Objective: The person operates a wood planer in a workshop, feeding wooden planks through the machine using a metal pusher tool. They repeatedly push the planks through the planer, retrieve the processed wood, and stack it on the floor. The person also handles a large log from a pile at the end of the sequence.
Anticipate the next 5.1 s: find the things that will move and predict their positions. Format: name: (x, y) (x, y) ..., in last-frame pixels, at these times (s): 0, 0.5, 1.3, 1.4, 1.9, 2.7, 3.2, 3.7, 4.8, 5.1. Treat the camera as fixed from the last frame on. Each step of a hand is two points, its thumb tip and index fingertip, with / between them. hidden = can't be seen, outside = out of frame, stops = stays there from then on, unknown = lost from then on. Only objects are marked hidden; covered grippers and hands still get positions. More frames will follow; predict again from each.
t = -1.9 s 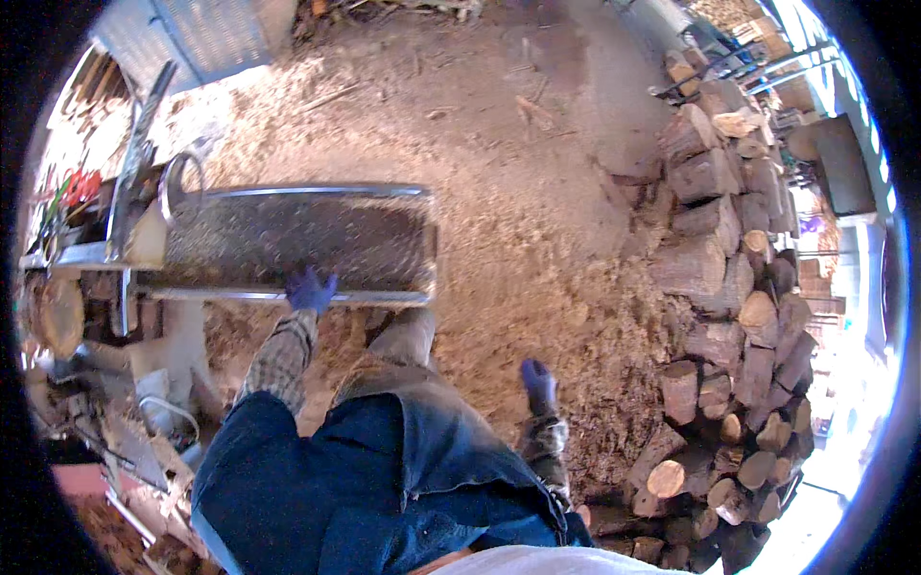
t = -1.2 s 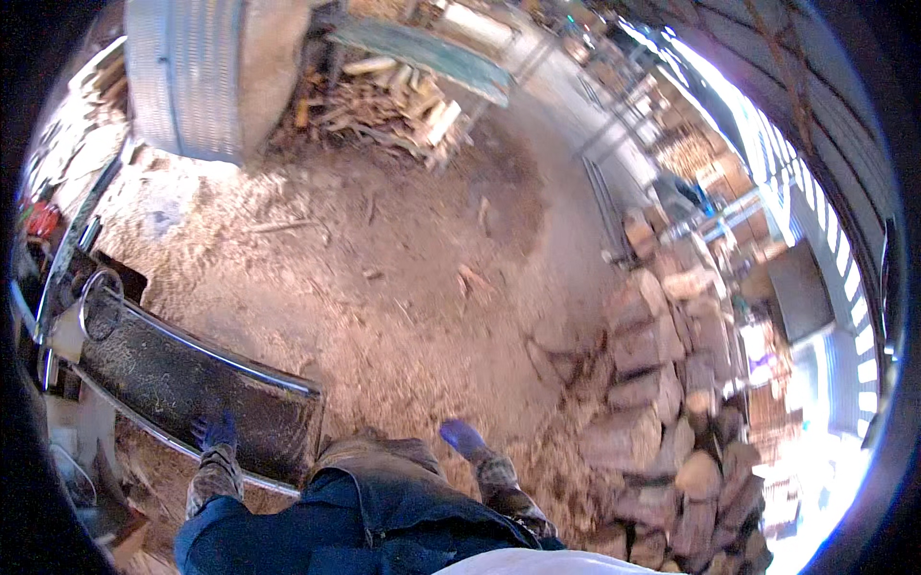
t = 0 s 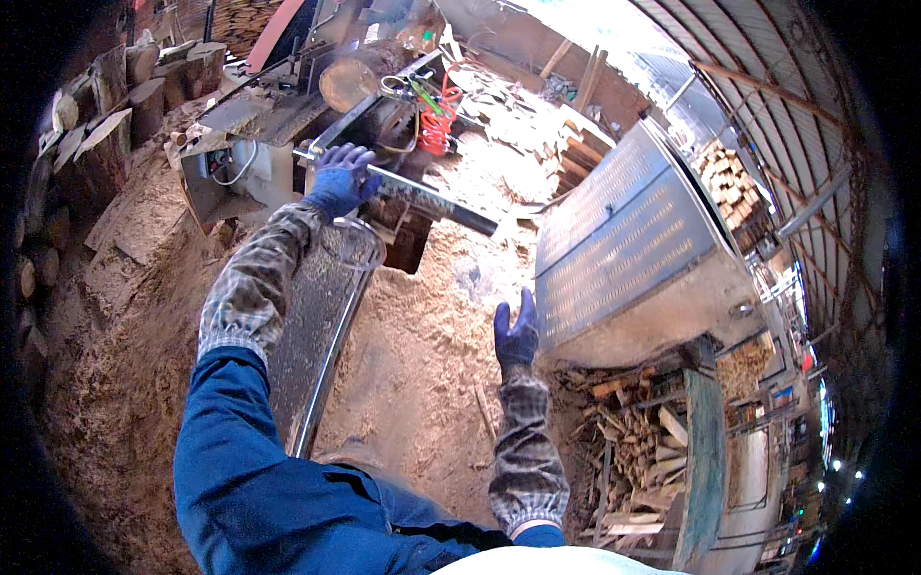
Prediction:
metal saw carriage with push bar: (386, 144) (377, 166) (393, 146) (392, 142) (399, 143) (417, 124) (424, 113) (421, 122) (438, 176) (425, 167)
thick log with bark: (357, 79) (366, 80) (373, 87) (372, 90) (375, 96) (389, 88) (393, 84) (397, 79) (388, 80) (384, 76)
metal hand wheel: (353, 244) (362, 237) (379, 221) (381, 219) (384, 213) (404, 180) (414, 166) (414, 166) (401, 207) (397, 206)
left hand: (375, 175)/(371, 155) (401, 169)/(384, 174) (414, 156)/(398, 158) (414, 156)/(399, 157) (409, 157)/(396, 160) (430, 131)/(417, 132) (439, 122)/(430, 121) (440, 125)/(427, 129) (353, 141)/(349, 145) (303, 184)/(298, 189)
right hand: (504, 303)/(528, 290) (485, 202)/(488, 198) (486, 181)/(490, 183) (485, 180)/(487, 184) (471, 174)/(474, 181) (484, 147)/(488, 154) (491, 137)/(495, 144) (491, 142)/(494, 149) (485, 180)/(483, 192) (479, 185)/(478, 196)

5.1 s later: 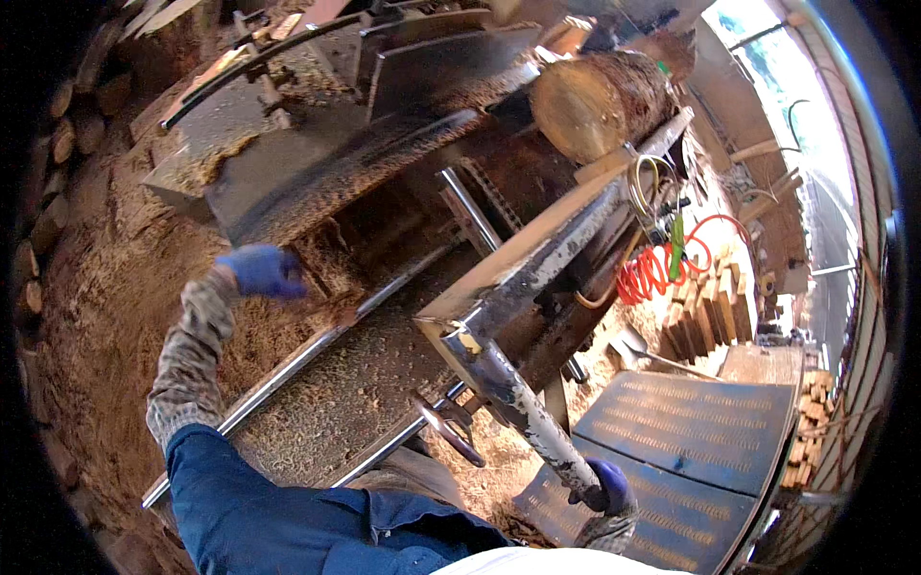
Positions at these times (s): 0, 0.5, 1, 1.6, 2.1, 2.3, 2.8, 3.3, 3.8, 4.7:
metal saw carriage with push bar: (554, 287) (556, 285) (522, 300) (523, 434) (502, 563) outside outside outside outside (431, 536)
thick log with bark: (597, 103) (588, 91) (590, 93) (747, 254) outside outside outside hidden hidden outside
long dark metal lever: (259, 60) (274, 37) (312, 56) (268, 108) stops
metal hand wheel: (448, 428) (442, 445) (405, 459) (360, 525) (354, 549) (335, 561) outside outside outside (342, 546)
left hand: (305, 271)/(299, 266) (217, 86)/(201, 82) (262, 140)/(238, 128) (302, 412)/(301, 395) (408, 559)/(384, 540) (389, 572)/(367, 552) outside outside outside (399, 559)/(384, 533)
right hand: (588, 475)/(576, 465) (582, 491)/(574, 479) (570, 510)/(554, 503) (526, 550)/(520, 526) outside/(489, 560) outside/(469, 570) outside outside outside outside

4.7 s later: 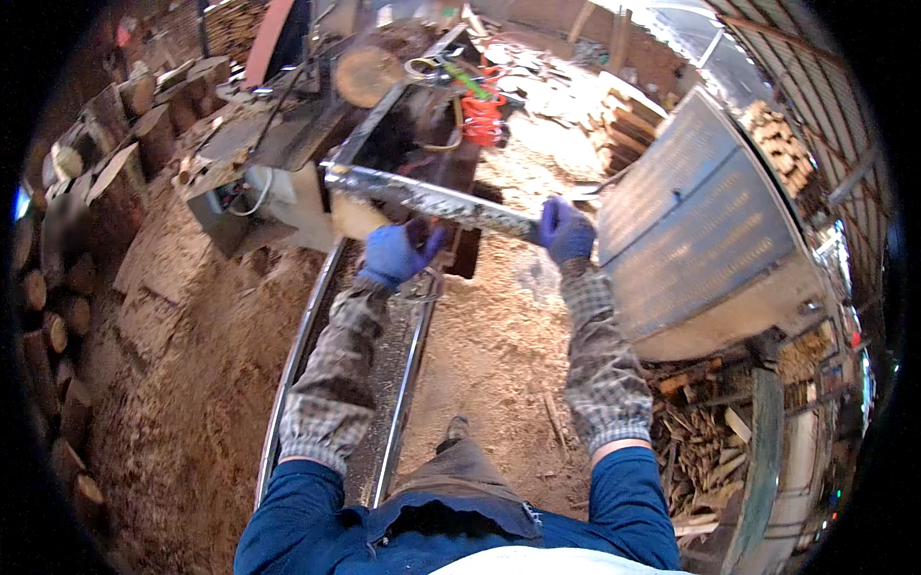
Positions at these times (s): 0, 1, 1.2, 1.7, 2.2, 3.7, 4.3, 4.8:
metal saw carriage with push bar: (414, 155) (436, 94) (442, 87) (447, 79) (452, 74) (435, 126) (431, 125) (459, 88)
thick log with bark: (381, 66) (409, 44) (416, 44) hidden hidden (391, 44) (389, 30) outside
long dark metal lever: (276, 112) (276, 112) (276, 112) (276, 112) (276, 112) (258, 97) (252, 65) (252, 65)
metal hand wheel: (410, 280) (432, 183) (439, 172) (447, 151) (458, 140) (436, 242) (412, 244) (430, 230)
left hand: (440, 234)/(422, 232) (456, 141)/(441, 148) (461, 133)/(447, 140) (467, 114)/(455, 121) (476, 109)/(462, 115) (240, 144)/(228, 152) (258, 153)/(247, 151) (443, 214)/(434, 205)
right hand: (545, 202)/(548, 209) (535, 121)/(541, 132) (538, 114)/(543, 125) (539, 98)/(545, 108) (542, 93)/(549, 103) (537, 183)/(529, 190) (538, 182)/(527, 195) (561, 176)/(532, 186)

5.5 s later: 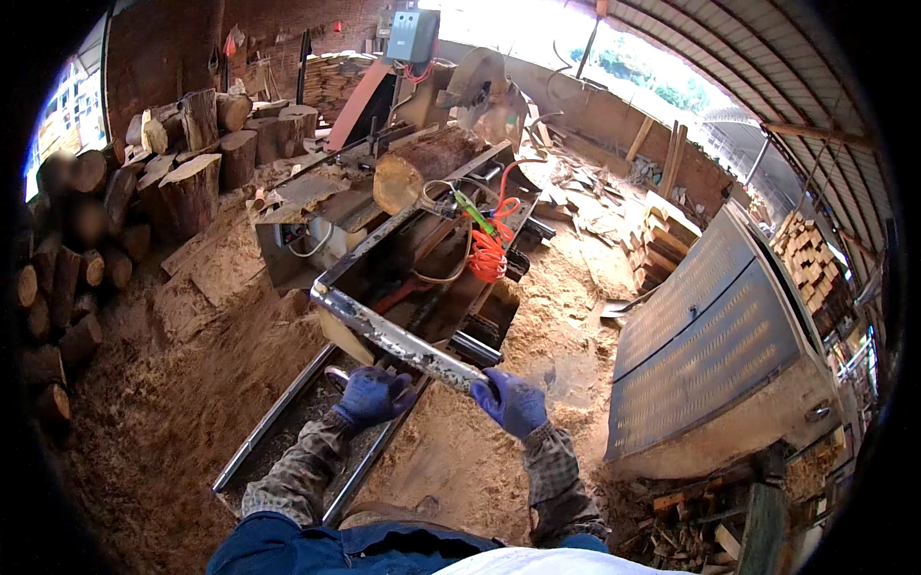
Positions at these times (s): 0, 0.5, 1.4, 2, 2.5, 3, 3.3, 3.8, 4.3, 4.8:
metal saw carriage with push bar: (424, 280) (386, 286) (371, 279) (392, 266) (419, 243) (437, 226) (451, 215) (473, 199) (482, 189) (485, 179)
thick log with bark: (422, 170) (376, 174) (359, 177) (372, 179) (396, 174) hidden hidden hidden hidden hidden
metal hand wheel: (360, 388) (342, 413) (338, 405) (362, 378) (393, 342) (420, 305) (435, 284) (450, 261) (465, 246) (480, 232)
left hand: (413, 395)/(404, 381) (376, 388)/(370, 377) (362, 371)/(357, 367) (388, 342)/(380, 341) (421, 304)/(412, 306) (444, 269)/(437, 266) (457, 251)/(449, 248) (470, 227)/(462, 228) (485, 213)/(479, 210) (495, 203)/(488, 200)
right hand: (474, 386)/(487, 373) (461, 386)/(483, 397) (469, 382)/(478, 375) (482, 343)/(493, 341) (505, 303)/(513, 304) (522, 263)/(530, 261) (530, 243)/(538, 246) (534, 220)/(542, 227) (545, 206)/(553, 214) (551, 197)/(564, 211)

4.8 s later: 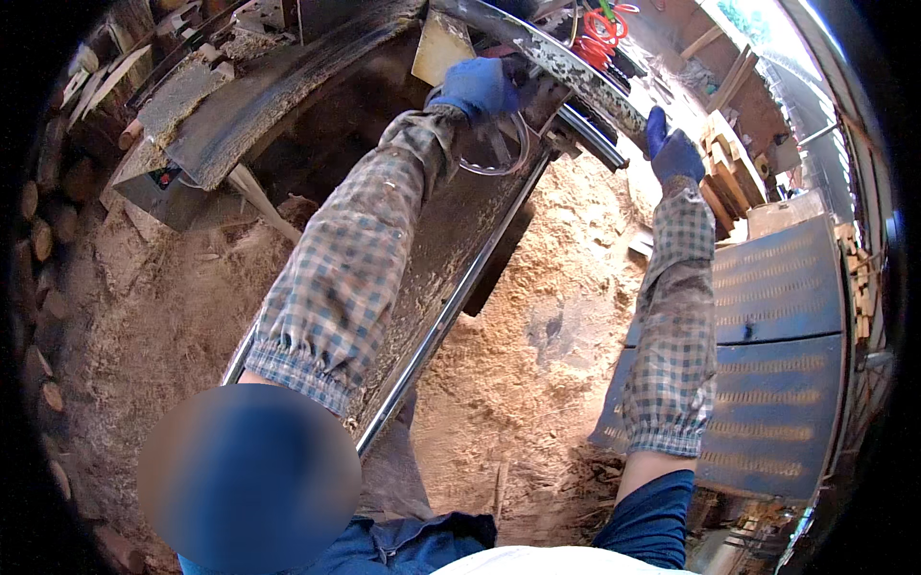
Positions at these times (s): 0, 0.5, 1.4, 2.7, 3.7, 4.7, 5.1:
metal saw carriage with push bar: (518, 36) (530, 44) (540, 62) (110, 415) (80, 370) (274, 94) (403, 92)
metal hand wheel: (494, 142) (491, 152) (362, 263) (194, 508) (170, 473) (249, 306) (312, 225)
left hand: (535, 90)/(520, 78) (540, 111)/(521, 107) (417, 194)/(408, 181) (288, 569)/(256, 528) (110, 416)/(141, 394) (218, 187)/(248, 189) (296, 71)/(317, 84)
right hand: (653, 110)/(665, 139) (647, 126)/(654, 154) (630, 214)/(617, 251) outside outside (603, 285)/(611, 304) (649, 149)/(654, 184)

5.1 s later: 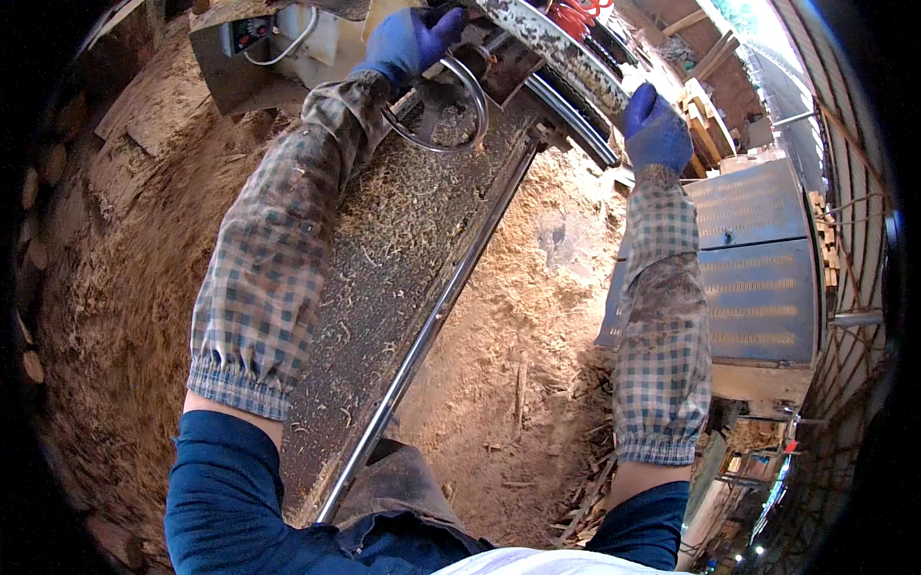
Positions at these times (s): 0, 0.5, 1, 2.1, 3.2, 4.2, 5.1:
metal saw carriage with push bar: (518, 36) outside outside (577, 9) (575, 47) (614, 52) (576, 82)
metal hand wheel: (437, 105) (457, 66) (483, 37) (554, 49) (558, 166) (529, 161) (424, 308)
left hand: (459, 7)/(447, 18) outside/(459, 10) outside (615, 81)/(610, 74) outside (605, 178)/(584, 163) (434, 205)/(413, 202)
right hand: (642, 82)/(642, 103) (630, 52)/(629, 70) (633, 30)/(633, 46) (665, 67)/(664, 83) (691, 151)/(681, 159) (689, 179)/(688, 192) (658, 263)/(650, 269)

